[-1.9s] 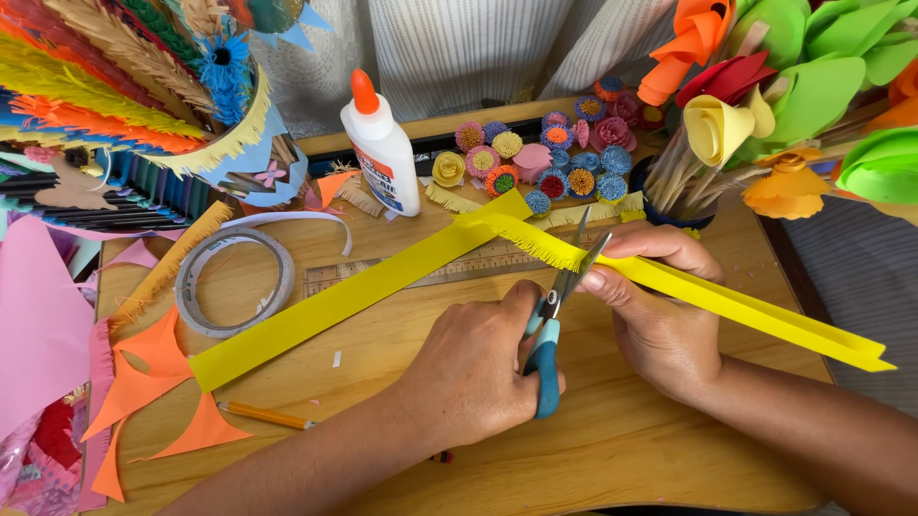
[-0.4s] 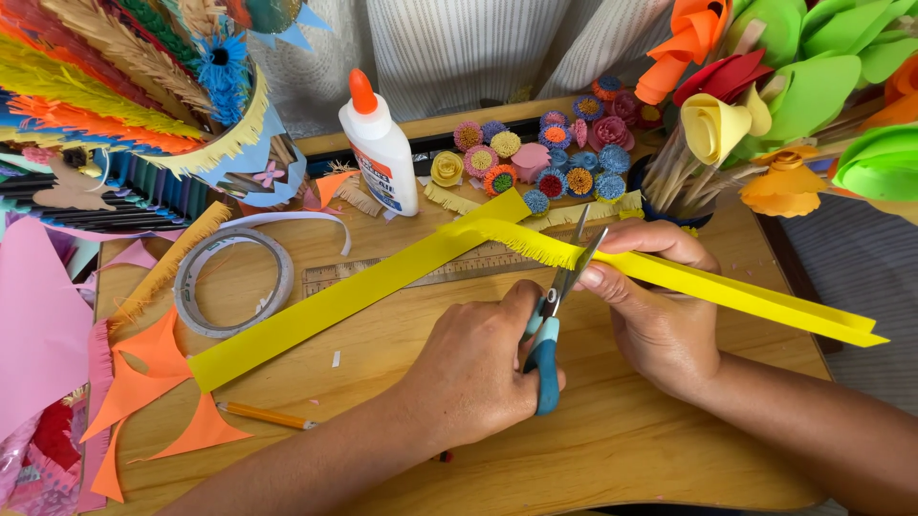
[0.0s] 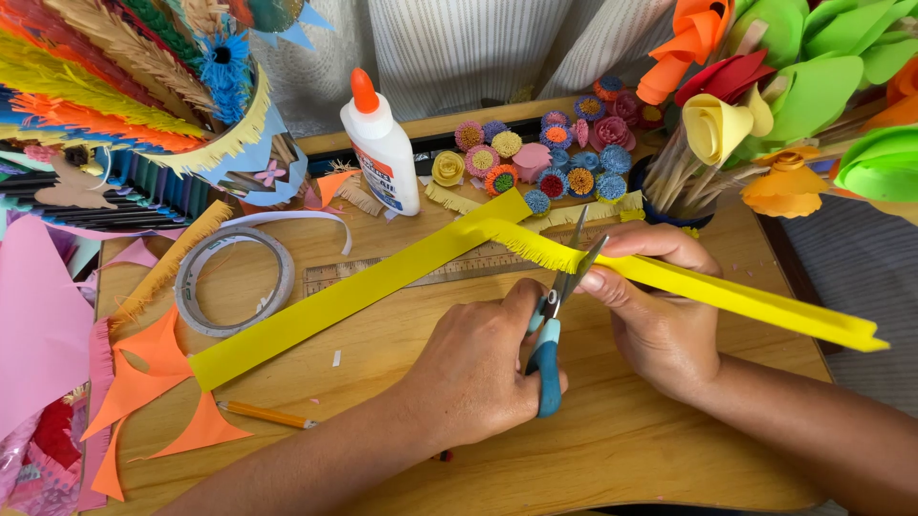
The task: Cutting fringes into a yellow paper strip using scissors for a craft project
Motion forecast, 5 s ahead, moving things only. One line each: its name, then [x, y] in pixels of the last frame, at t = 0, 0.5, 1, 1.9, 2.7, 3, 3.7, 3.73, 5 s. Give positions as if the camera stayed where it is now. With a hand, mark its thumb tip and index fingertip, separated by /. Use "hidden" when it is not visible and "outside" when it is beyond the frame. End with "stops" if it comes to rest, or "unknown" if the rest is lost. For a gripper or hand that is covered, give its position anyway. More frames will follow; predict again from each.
teal-handled scissors: [552, 307] [551, 305] [550, 303] [552, 312] [526, 297] [495, 308] [481, 296] stops
folded yellow paper strip with fringe: [645, 271] [646, 269] [644, 271] [638, 269] [617, 247] [576, 249] [548, 238] stops
left hand: [555, 373]/[543, 320] [553, 373]/[538, 324] [549, 369]/[536, 316] [557, 380]/[541, 331] [537, 370]/[512, 325] [519, 387]/[502, 323] [500, 365]/[471, 328] [501, 365]/[472, 327] [503, 371]/[480, 330]
right hand: [591, 279]/[613, 255] [591, 278]/[611, 253] [598, 274]/[608, 258] [589, 278]/[610, 260] [566, 256]/[583, 232] [522, 268]/[541, 242] [508, 258]/[526, 230] stops

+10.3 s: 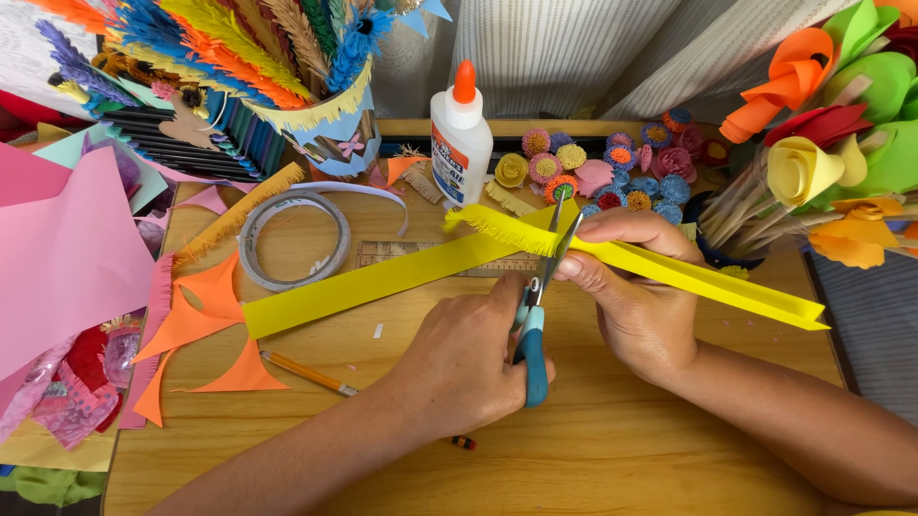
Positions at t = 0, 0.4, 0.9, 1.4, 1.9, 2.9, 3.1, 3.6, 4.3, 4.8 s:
folded yellow paper strip with fringe: [602, 252] [601, 248] [596, 246] [596, 244] [594, 242] [592, 241] [592, 243] [590, 243] [590, 247] [584, 248]
left hand: [543, 366]/[531, 311] [541, 365]/[519, 322] [541, 363]/[525, 316] [544, 366]/[526, 325] [540, 358]/[520, 326] [540, 361]/[527, 316] [545, 365]/[525, 326] [545, 363]/[525, 324] [543, 365]/[527, 317] [542, 368]/[534, 317]

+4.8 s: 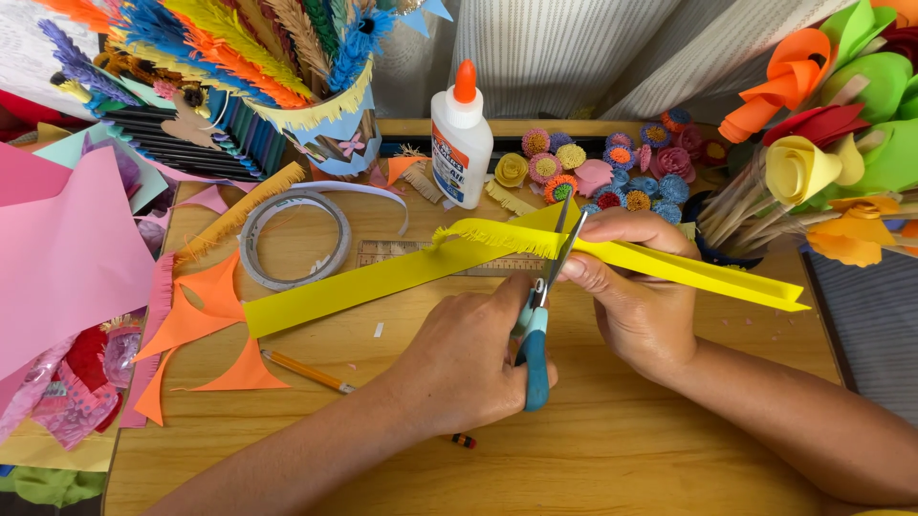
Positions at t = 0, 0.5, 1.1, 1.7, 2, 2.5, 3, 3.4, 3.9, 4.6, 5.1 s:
left hand: [544, 369]/[535, 318] [544, 366]/[530, 317] [538, 360]/[517, 325] [542, 364]/[529, 315] [537, 360]/[522, 321] [543, 364]/[521, 320] [542, 364]/[518, 322] [540, 361]/[522, 318] [542, 363]/[524, 320] [540, 362]/[517, 325] [540, 361]/[517, 327]

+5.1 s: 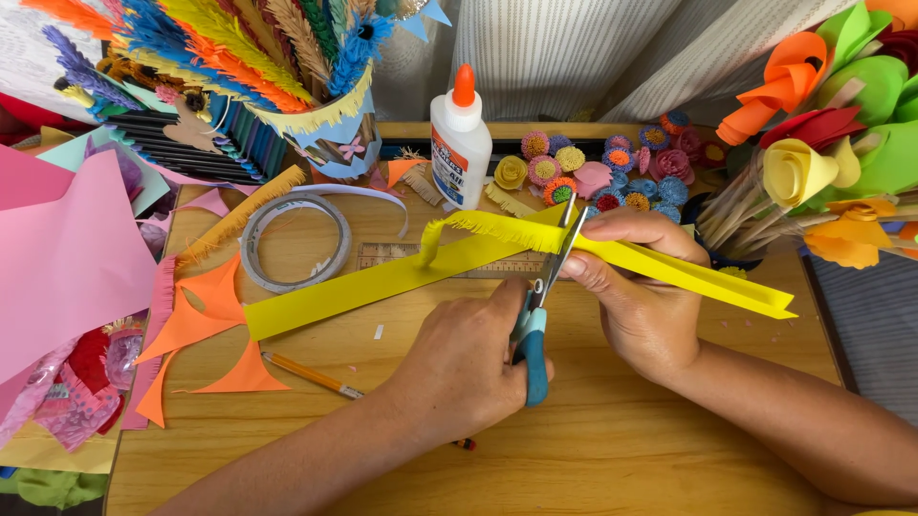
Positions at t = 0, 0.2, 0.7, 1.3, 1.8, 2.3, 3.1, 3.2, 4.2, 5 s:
teal-handled scissors: [536, 294] [538, 298] [538, 295] [537, 295] [536, 296] [538, 297] [535, 296] [537, 294] [536, 297] [512, 376]
folded yellow paper strip with fringe: [572, 242] [569, 248] [570, 242] [569, 245] [565, 249] [562, 246] [557, 248] [556, 242] stops
left hand: [541, 363]/[518, 329] [551, 372]/[529, 327] [545, 365]/[524, 333] [544, 366]/[521, 326] [544, 368]/[530, 319] [545, 368]/[527, 329] [544, 368]/[529, 320] [543, 367]/[529, 326] [540, 369]/[522, 337] [443, 384]/[474, 352]
right hand: [569, 262]/[595, 238] [569, 268]/[594, 242] [570, 262]/[595, 237] [569, 265]/[597, 240] [568, 269]/[593, 243] [570, 266]/[596, 240] [566, 267]/[591, 242] [567, 263]/[592, 237] [568, 267]/[592, 242] [583, 242]/[575, 229]

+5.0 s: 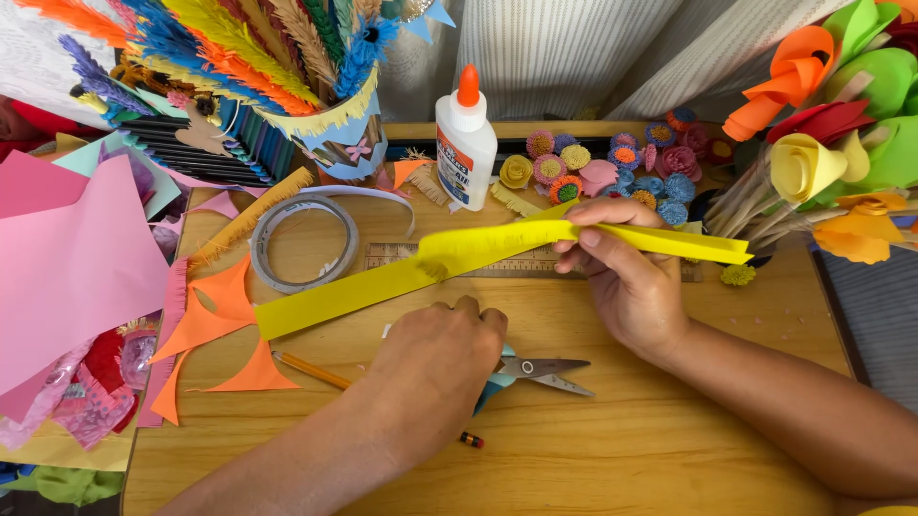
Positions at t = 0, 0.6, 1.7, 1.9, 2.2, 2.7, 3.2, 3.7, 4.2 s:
folded yellow paper strip with fringe: [555, 229] [540, 242] [528, 222] [532, 209] [550, 203] [554, 229] [494, 287] [487, 274] [510, 253]
left hand: [449, 376]/[479, 344] [449, 380]/[483, 344] [395, 246]/[418, 238] [371, 230]/[383, 220] [349, 235]/[358, 211] [301, 233]/[325, 200] [499, 293]/[487, 275] [491, 278]/[493, 277] [506, 255]/[510, 254]
right hand: [585, 234]/[577, 221] [549, 246]/[549, 230] [572, 208]/[574, 190] [586, 200]/[591, 186] [615, 194]/[620, 178] [599, 227]/[598, 209] [529, 285]/[522, 272] [542, 272]/[537, 253] [553, 256]/[545, 237]

